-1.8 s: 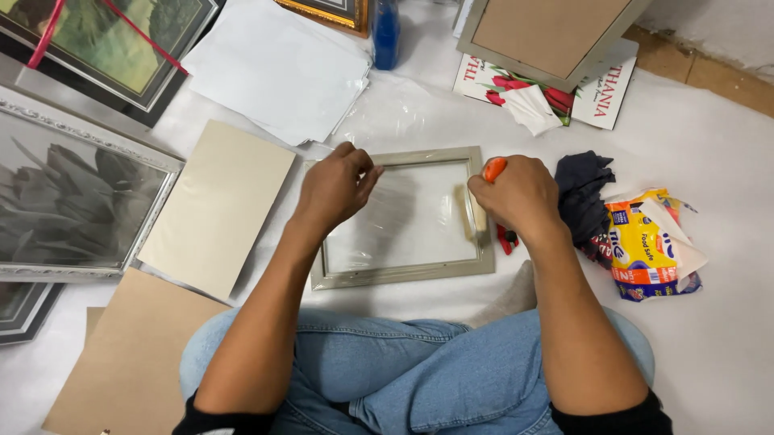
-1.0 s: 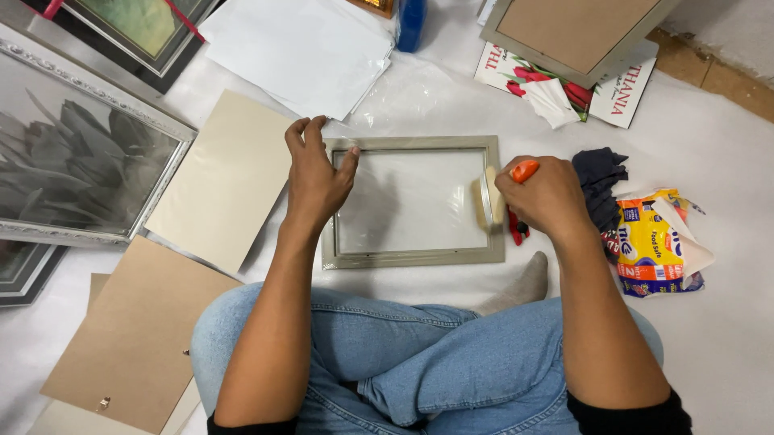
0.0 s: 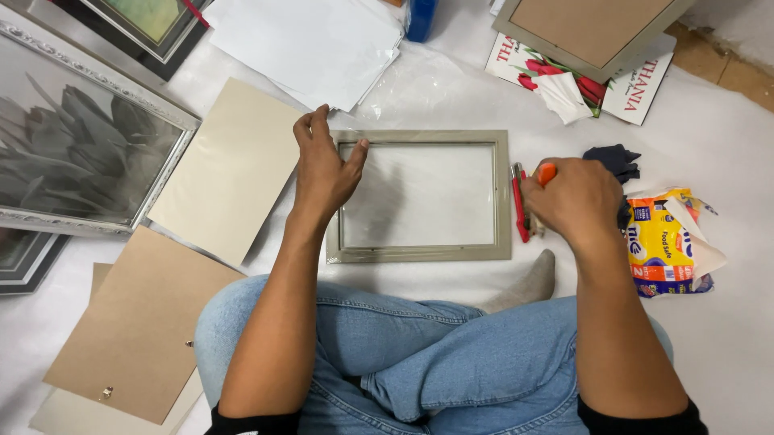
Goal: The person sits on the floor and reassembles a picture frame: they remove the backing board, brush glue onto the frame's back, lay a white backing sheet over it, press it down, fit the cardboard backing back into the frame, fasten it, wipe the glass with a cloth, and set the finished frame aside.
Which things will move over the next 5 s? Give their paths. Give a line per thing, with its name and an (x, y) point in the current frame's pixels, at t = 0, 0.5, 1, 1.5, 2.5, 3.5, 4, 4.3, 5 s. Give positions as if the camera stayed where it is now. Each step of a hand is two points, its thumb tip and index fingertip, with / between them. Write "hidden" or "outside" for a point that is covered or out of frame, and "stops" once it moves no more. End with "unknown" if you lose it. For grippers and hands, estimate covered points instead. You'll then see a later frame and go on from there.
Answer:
paintbrush with orange-tipped handle: (541, 187) (455, 190) (394, 193) (425, 167) (450, 210) (433, 175) (519, 172) (394, 170) (401, 206)
left hand: (361, 143)/(325, 108) (353, 146)/(321, 115) (356, 150)/(322, 117) (352, 146)/(311, 115) (354, 147)/(312, 116) (362, 149)/(320, 118) (364, 149)/(325, 117) (365, 154)/(329, 124) (367, 159)/(333, 129)
right hand: (539, 187)/(540, 191) (467, 184)/(463, 183) (410, 200)/(405, 182) (442, 169)/(438, 154) (461, 205)/(457, 200) (456, 182)/(446, 168) (529, 160)/(528, 161) (411, 181)/(405, 167) (426, 209)/(413, 196)

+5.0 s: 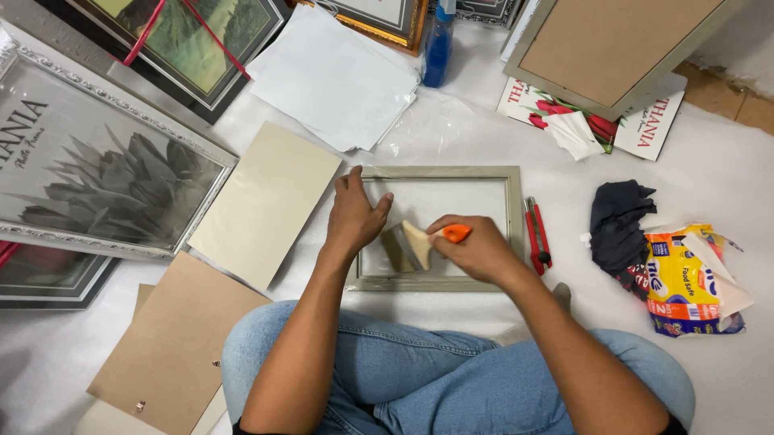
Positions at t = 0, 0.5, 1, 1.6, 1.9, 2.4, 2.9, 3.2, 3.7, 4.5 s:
paintbrush with orange-tipped handle: (418, 243) (515, 218) (442, 249) (420, 232) (523, 200) (557, 198) (594, 227) (605, 237) (599, 239) (599, 239)
left hand: (388, 198)/(358, 170) (388, 195)/(357, 168) (383, 189)/(351, 162) (393, 198)/(361, 172) (394, 211)/(368, 191) (393, 210)/(369, 195) (394, 209)/(367, 191) (390, 203)/(349, 174) (394, 193)/(372, 163) (342, 126)/(339, 133)
right hand: (443, 246)/(431, 233) (523, 216)/(521, 213) (463, 244)/(458, 241) (436, 234)/(429, 222) (529, 196)/(530, 195) (549, 192)/(553, 195) (531, 199)/(548, 191) (548, 200)/(569, 192) (525, 189)/(546, 164) (506, 187)/(521, 169)

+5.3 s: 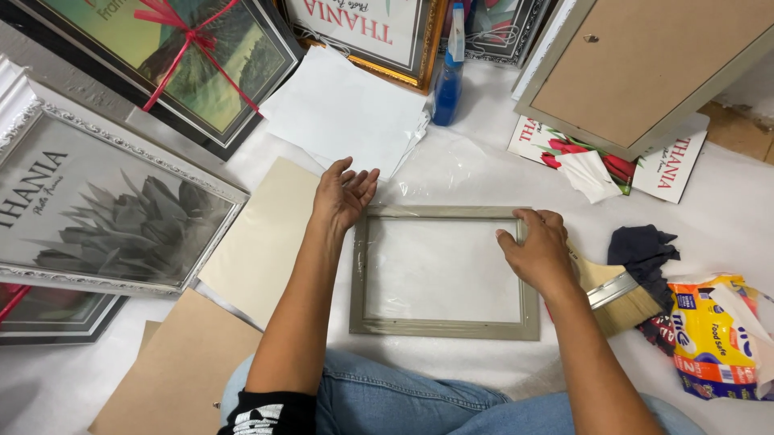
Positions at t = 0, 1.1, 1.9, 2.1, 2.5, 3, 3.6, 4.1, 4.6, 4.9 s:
white paper sheet: (345, 114) (326, 150) (464, 277) (460, 280) (448, 274) (443, 271) stops
left hand: (349, 158)/(352, 172) (318, 135)/(316, 143) (374, 235)/(373, 240) (380, 248)/(372, 240) (367, 269)/(347, 248) (365, 272)/(358, 264) (366, 275)/(357, 265) (369, 275)/(357, 265) (368, 283)/(356, 268) (361, 284)/(356, 271)
right hand: (502, 235)/(516, 216) (486, 231)/(486, 215) (539, 249)/(538, 230) (526, 256)/(524, 239) (520, 257)/(522, 245) (525, 271)/(538, 255) (519, 272)/(538, 255) (521, 252)/(536, 254) (521, 278)/(535, 260) (524, 280)/(536, 260)

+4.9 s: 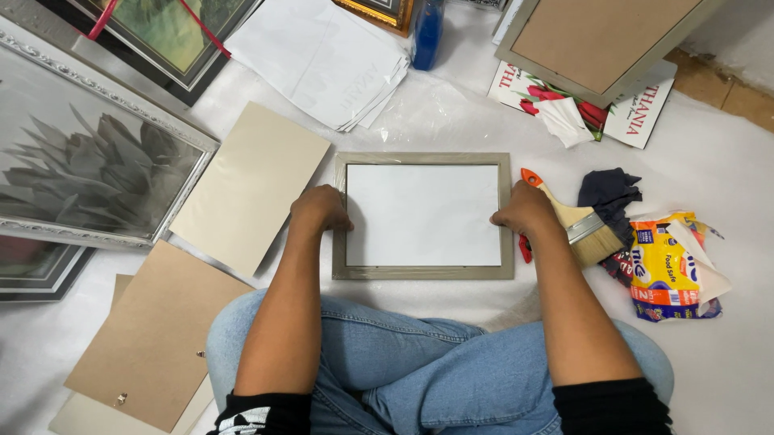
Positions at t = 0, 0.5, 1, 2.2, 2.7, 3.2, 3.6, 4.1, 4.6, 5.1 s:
clear plastic wrap: (426, 115) (426, 115) (426, 115) (426, 115) (440, 127) (434, 129) (451, 151) (425, 199) (428, 189) (434, 186)
left hand: (342, 229)/(337, 217) (345, 230)/(337, 216) (346, 230)/(339, 217) (368, 192)/(343, 177) (441, 112)/(448, 99) (453, 103)/(454, 87) (473, 140)/(472, 132) (458, 239)/(463, 233) (461, 226)/(457, 224) (435, 230)/(437, 216)
right hand: (501, 223)/(513, 204) (500, 225)/(515, 202) (498, 225)/(514, 203) (489, 186)/(517, 159) (479, 178)/(496, 159) (483, 172)/(499, 152) (522, 153)/(542, 122) (483, 184)/(476, 164) (468, 247)/(469, 201) (484, 228)/(476, 217)

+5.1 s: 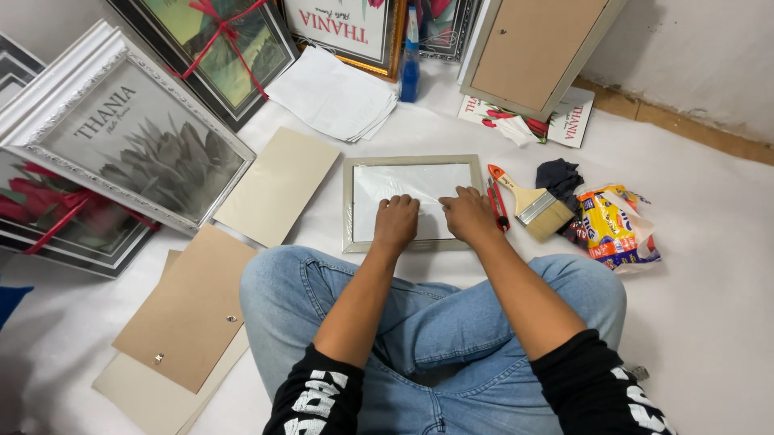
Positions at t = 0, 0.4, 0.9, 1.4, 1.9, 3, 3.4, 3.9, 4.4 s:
clear plastic wrap: (411, 191) (415, 193) (411, 195) (411, 194) (405, 194) (401, 201) stops
left hand: (411, 217)/(413, 206) (393, 216)/(395, 211) (397, 223)/(397, 218) (400, 225)/(398, 218) (401, 241)/(395, 238) (396, 219)/(378, 191) (393, 200)/(368, 182) (399, 213)/(369, 175) (402, 212)/(371, 180)
right hand: (448, 208)/(442, 204) (449, 211)/(443, 207) (449, 219)/(446, 215) (443, 225)/(439, 224) (437, 203)/(434, 195) (415, 215)/(423, 189) (413, 215)/(423, 192) (411, 196)/(438, 172) (413, 200)/(438, 177)

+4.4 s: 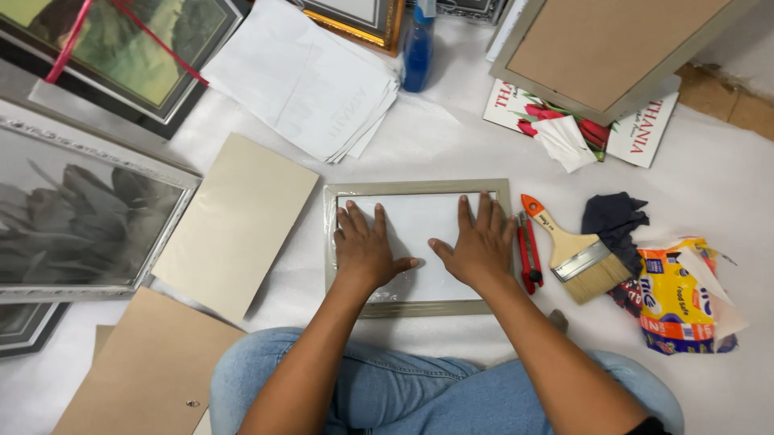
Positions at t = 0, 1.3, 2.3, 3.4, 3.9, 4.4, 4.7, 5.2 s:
left hand: (418, 262)/(375, 208) (399, 302)/(377, 215) (405, 298)/(390, 214) (359, 225)/(328, 185) (411, 261)/(400, 204) (404, 266)/(395, 213) (387, 272)/(371, 224) (197, 309)/(119, 345)
right hand: (432, 240)/(465, 200) (429, 292)/(439, 217) (431, 298)/(441, 217) (438, 298)/(443, 215) (438, 294)/(441, 211) (434, 291)/(439, 215) (439, 286)/(442, 218) (445, 282)/(442, 213)

